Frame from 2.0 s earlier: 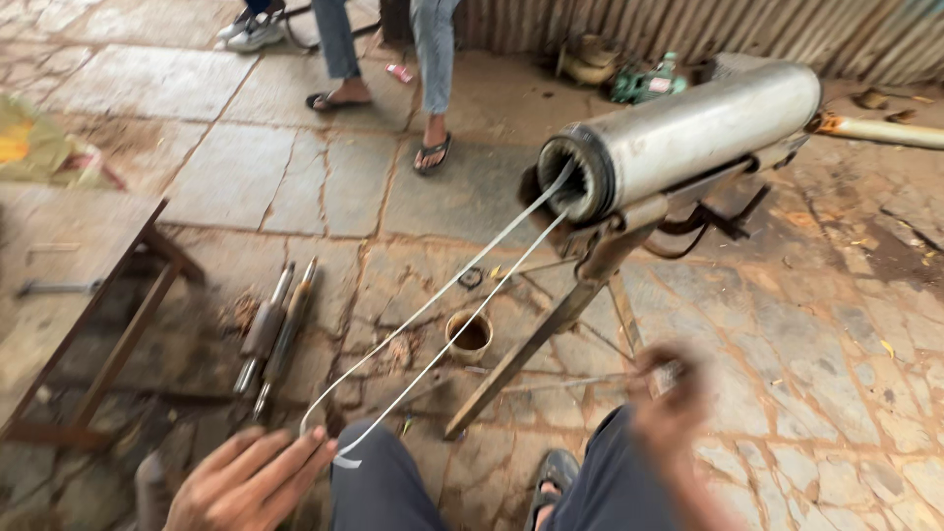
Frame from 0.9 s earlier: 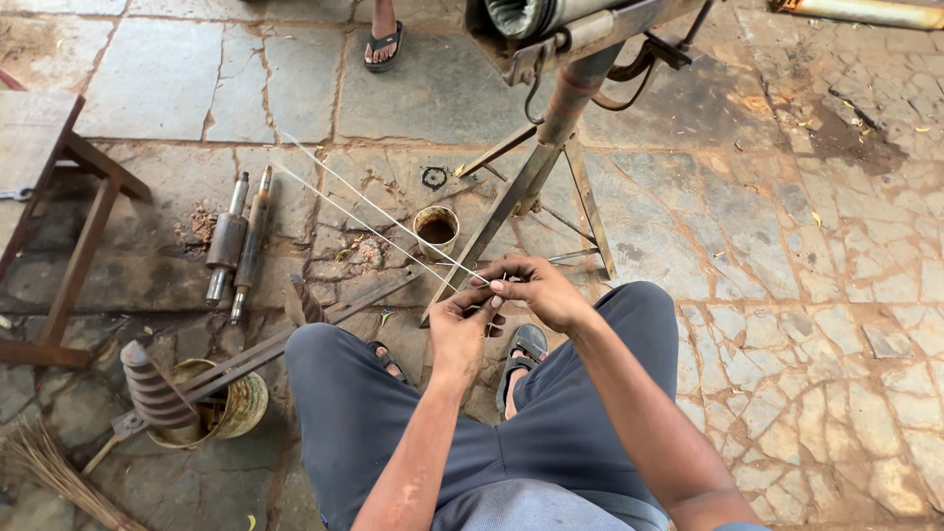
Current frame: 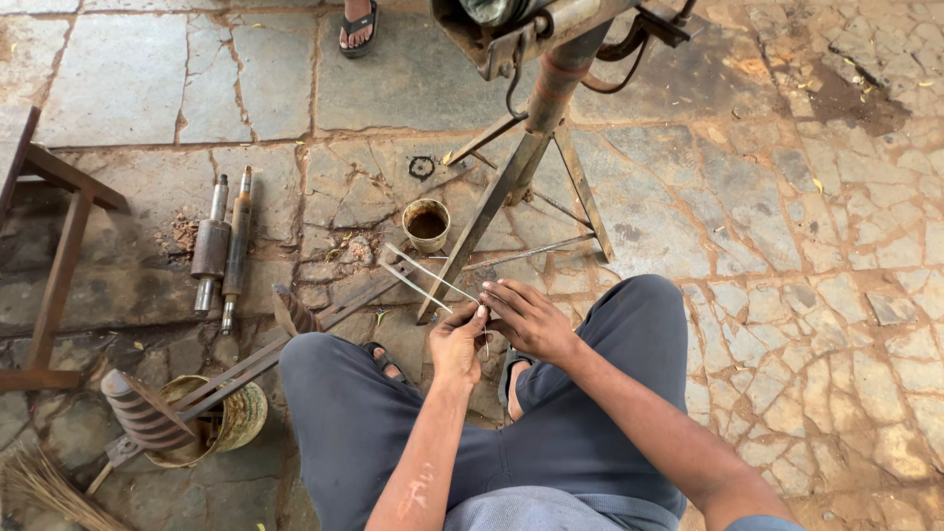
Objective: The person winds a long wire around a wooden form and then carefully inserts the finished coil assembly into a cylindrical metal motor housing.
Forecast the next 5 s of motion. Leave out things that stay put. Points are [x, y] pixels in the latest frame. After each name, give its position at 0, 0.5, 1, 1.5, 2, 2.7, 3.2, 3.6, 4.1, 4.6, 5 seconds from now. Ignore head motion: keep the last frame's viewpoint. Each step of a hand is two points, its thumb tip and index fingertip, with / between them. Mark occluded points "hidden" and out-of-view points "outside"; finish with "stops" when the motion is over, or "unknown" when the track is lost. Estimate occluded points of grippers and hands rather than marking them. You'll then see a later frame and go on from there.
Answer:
white wire loop: [438, 285] [434, 281] [416, 303] [414, 299] [420, 298] [368, 294] [398, 297] [375, 282] [376, 312] [391, 301] [384, 294]
right hand: [495, 326]/[484, 293] [485, 331]/[485, 305] [489, 320]/[487, 309] [499, 315]/[493, 297] [510, 323]/[485, 299] [496, 315]/[499, 313] [514, 330]/[495, 303] [504, 321]/[501, 301] [511, 326]/[495, 303] [498, 310]/[504, 319] [510, 325]/[506, 309]

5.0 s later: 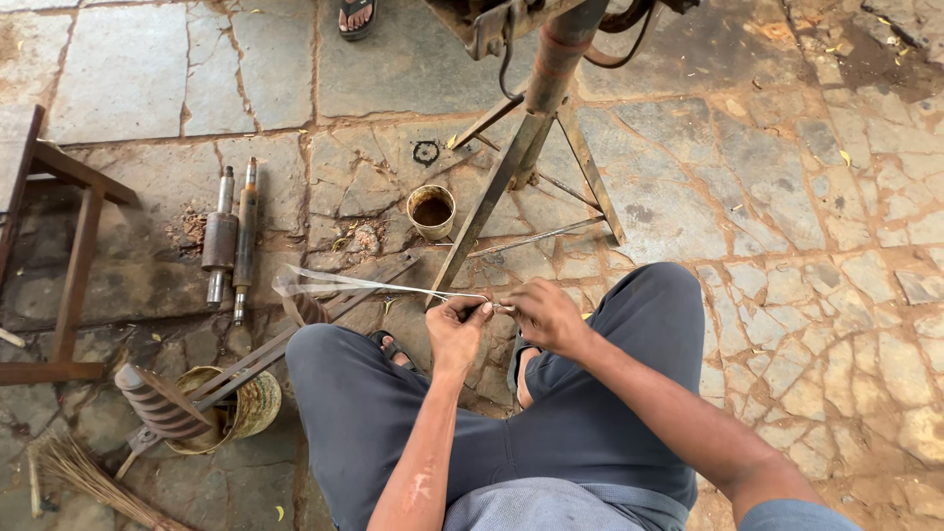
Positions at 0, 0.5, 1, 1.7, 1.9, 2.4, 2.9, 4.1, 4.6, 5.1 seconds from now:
white wire loop: [383, 286] [394, 294] [382, 267] [454, 303] [408, 330] [413, 325] [457, 317] [480, 340] [461, 337] [462, 327]
left hand: [488, 306]/[488, 299] [488, 306]/[486, 299] [503, 314]/[502, 307] [445, 297]/[445, 294] [361, 300]/[373, 304] [244, 359]/[293, 356] [280, 358]/[313, 360] [325, 360]/[346, 372] [307, 359]/[312, 386] [296, 361]/[314, 379]
right hand: [512, 315]/[508, 300] [527, 325]/[509, 298] [521, 310]/[523, 316] [511, 296]/[517, 284] [515, 305]/[519, 283] [573, 290]/[564, 280] [640, 223]/[636, 248] [641, 271]/[642, 292] [609, 259]/[624, 275] [630, 262]/[615, 263]

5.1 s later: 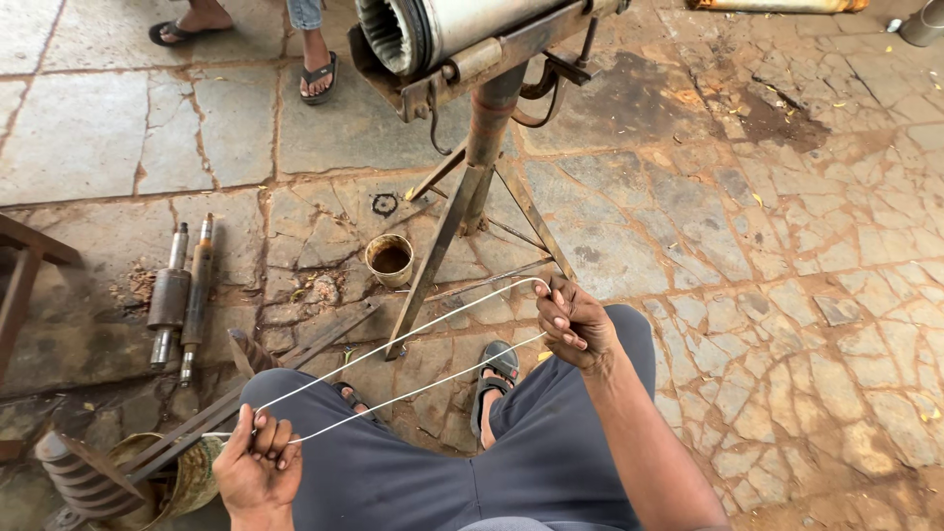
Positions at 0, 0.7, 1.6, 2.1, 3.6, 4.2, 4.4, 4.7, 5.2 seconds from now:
white wire loop: [406, 363] [391, 338] [411, 348] [410, 336] [497, 301] [508, 263] [503, 263] [492, 262] [511, 252]
left hand: [238, 410]/[257, 427] [216, 410]/[251, 399] [251, 407]/[277, 424] [241, 414]/[275, 407] [419, 385]/[417, 353] [480, 234]/[475, 181] [495, 206]/[488, 159] [461, 198]/[470, 147] [482, 188]/[487, 144]
right hand: [555, 292]/[543, 293] [557, 260]/[534, 261] [569, 245]/[573, 266] [565, 237]/[547, 248] [509, 231]/[556, 197] [516, 195]/[518, 165] [517, 192]/[517, 159] [525, 189]/[516, 153] [532, 175]/[528, 133]

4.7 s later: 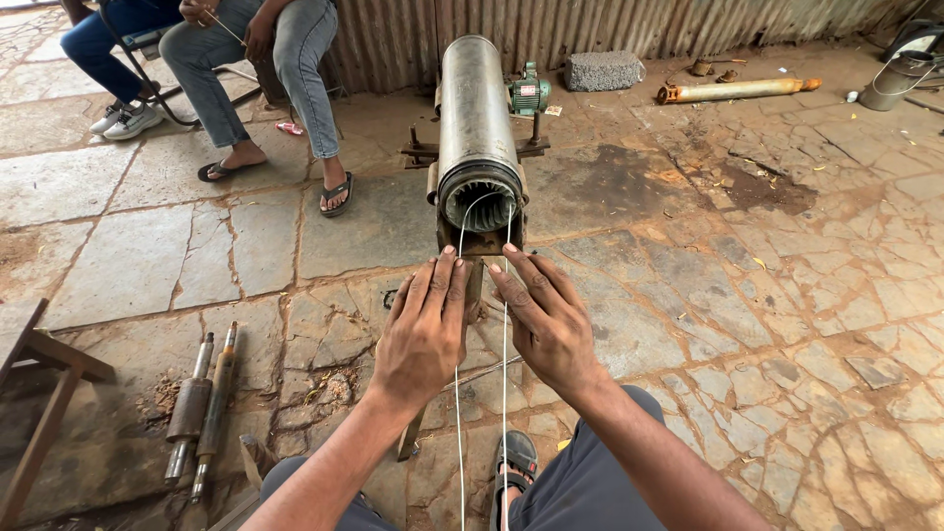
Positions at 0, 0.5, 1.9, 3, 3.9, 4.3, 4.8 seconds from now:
white wire loop: [482, 369] [499, 359] [498, 368] [493, 371] [496, 373] [480, 371] [490, 370]
left hand: [449, 309]/[453, 263] [467, 299]/[468, 259] [457, 274]/[455, 244] [476, 275]/[472, 235] [470, 281]/[459, 249] [454, 283]/[458, 261] [460, 262]/[458, 229]
right hand: [507, 295]/[493, 267] [512, 283]/[502, 248] [508, 276]/[500, 243] [500, 279]/[499, 246] [496, 271]/[494, 241] [494, 272]/[498, 240] [503, 257]/[499, 226]

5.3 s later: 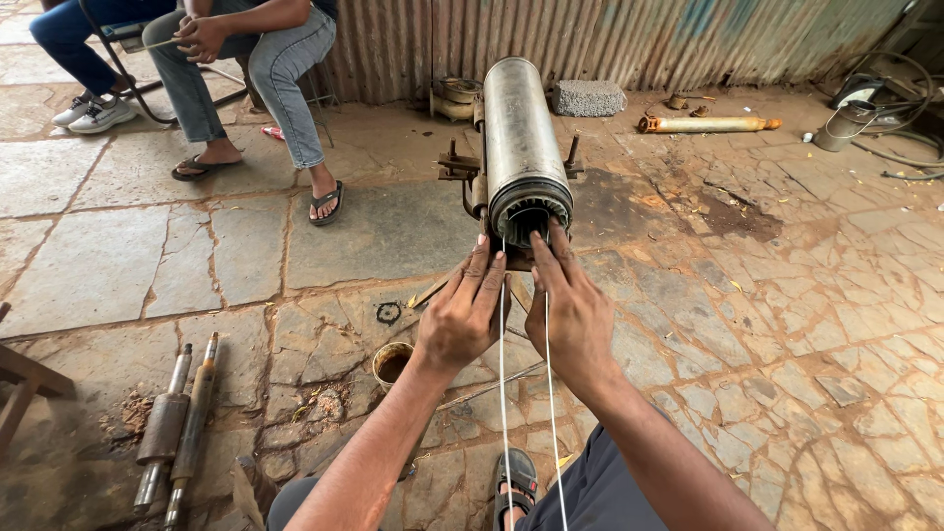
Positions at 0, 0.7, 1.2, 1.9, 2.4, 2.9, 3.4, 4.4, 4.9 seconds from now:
left hand: [497, 279]/[496, 252] [499, 278]/[511, 252] [503, 282]/[514, 257] [515, 286]/[515, 269] [516, 285]/[519, 265] [503, 284]/[505, 267] [504, 280]/[508, 262] [504, 268]/[506, 254] [503, 281]/[503, 260]
right hand: [543, 274]/[542, 239] [535, 308]/[537, 244] [541, 300]/[536, 253] [546, 276]/[556, 246] [540, 277]/[545, 250] [541, 279]/[542, 250] [535, 269]/[543, 245] [535, 276]/[539, 240] [535, 282]/[542, 258]

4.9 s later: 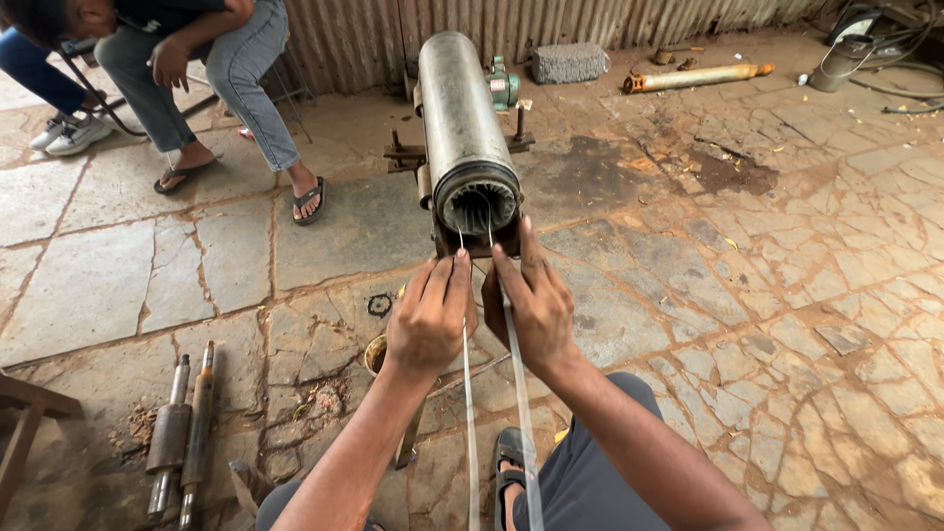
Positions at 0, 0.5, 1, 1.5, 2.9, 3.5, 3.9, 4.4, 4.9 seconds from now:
white wire loop: [494, 376] [498, 382] [486, 389] [483, 381] [481, 290] [476, 282] [476, 262] stops
left hand: [460, 274]/[457, 253] [451, 265]/[453, 240] [447, 263]/[447, 243] [449, 287]/[446, 262] [439, 264]/[456, 243] [464, 281]/[454, 266] [467, 264]/[457, 239] stops
right hand: [495, 271]/[500, 246] [496, 248]/[500, 228] [501, 266]/[490, 240] [502, 284]/[489, 256] [500, 244]/[492, 229] [486, 286]/[491, 260] [484, 264]/[486, 240] [480, 264]/[489, 246] [480, 254]/[489, 240]

